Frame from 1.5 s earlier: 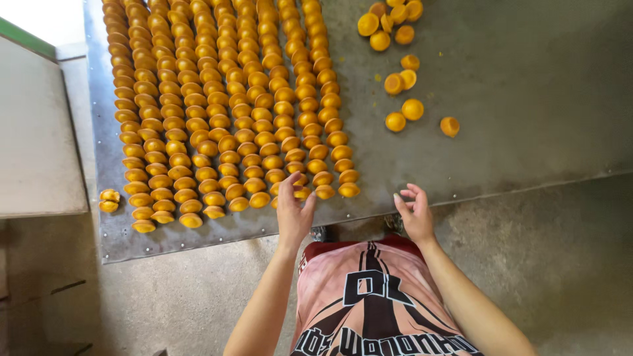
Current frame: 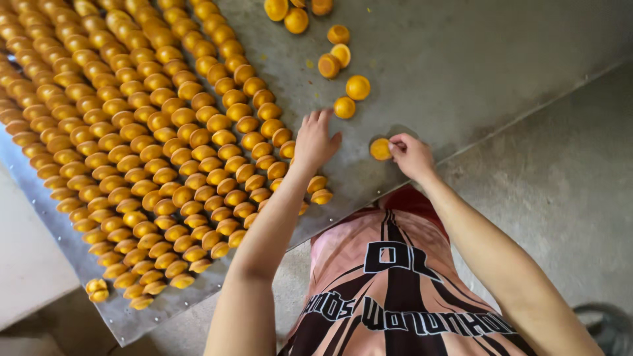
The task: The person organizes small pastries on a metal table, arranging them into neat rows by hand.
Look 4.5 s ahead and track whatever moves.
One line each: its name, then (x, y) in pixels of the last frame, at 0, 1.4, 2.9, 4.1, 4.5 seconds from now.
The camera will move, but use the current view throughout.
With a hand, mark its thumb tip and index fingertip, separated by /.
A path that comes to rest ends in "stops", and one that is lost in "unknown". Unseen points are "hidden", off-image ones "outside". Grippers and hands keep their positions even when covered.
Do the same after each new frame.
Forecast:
round golden pastry: (381, 148) (363, 160) stops
round golden pastry: (338, 35) (338, 35) (338, 35) (406, 49) (362, 122)
round golden pastry: (296, 20) hidden hidden (338, 39) (365, 34)
left hand: (338, 135)/(331, 109) (351, 95)/(344, 65) (328, 146)/(345, 120) (324, 42)/(333, 43) (352, 40)/(357, 43)
right hand: (390, 145)/(391, 141) (376, 104)/(389, 84) (365, 125)/(371, 117) (402, 55)/(417, 42) (365, 125)/(370, 117)

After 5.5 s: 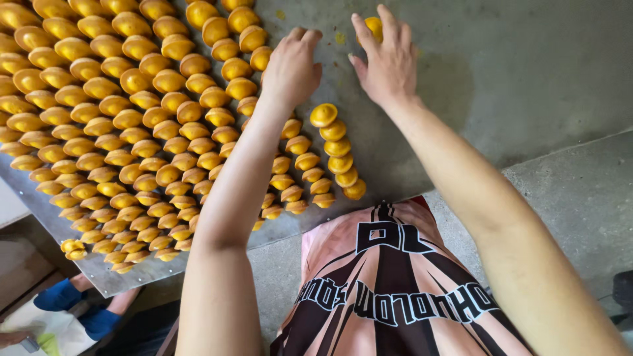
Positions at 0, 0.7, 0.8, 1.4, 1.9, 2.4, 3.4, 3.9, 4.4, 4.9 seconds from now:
round golden pastry: (373, 29) (384, 93) (378, 108) (359, 94) (319, 98) (304, 95) stops
round golden pastry: hidden outside outside outside (311, 66) (317, 77) (290, 74) stops
round golden pastry: hidden outside outside outside hidden hidden outside (291, 61) stops
round golden pastry: hidden hidden outside outside hidden hidden outside (276, 15) (280, 37) (280, 37)
left hand: (317, 71)/(319, 40) (321, 39)/(319, 16) (330, 62)/(333, 32) outside (314, 79)/(314, 47) (316, 98)/(318, 68) outside (289, 44)/(289, 15) (287, 44)/outside outside
right hand: (359, 58)/(365, 23) (374, 105)/(383, 87) (361, 119)/(371, 102) (358, 104)/(354, 91) (327, 97)/(331, 97) (337, 86)/(339, 83) outside (308, 60)/(313, 57) (335, 13)/(342, 0) outside

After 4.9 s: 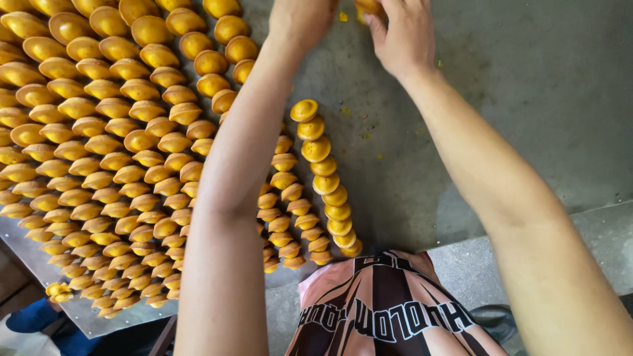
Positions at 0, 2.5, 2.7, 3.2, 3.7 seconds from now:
round golden pastry: (368, 7) (310, 83) stops
round golden pastry: hidden (296, 27) (293, 32) (300, 34) (244, 58)
round golden pastry: hidden hidden outside (298, 7) (239, 33)
right hand: (368, 25)/(372, 8) (320, 34)/(306, 15) (318, 42)/(304, 21) (321, 40)/(310, 16) outside

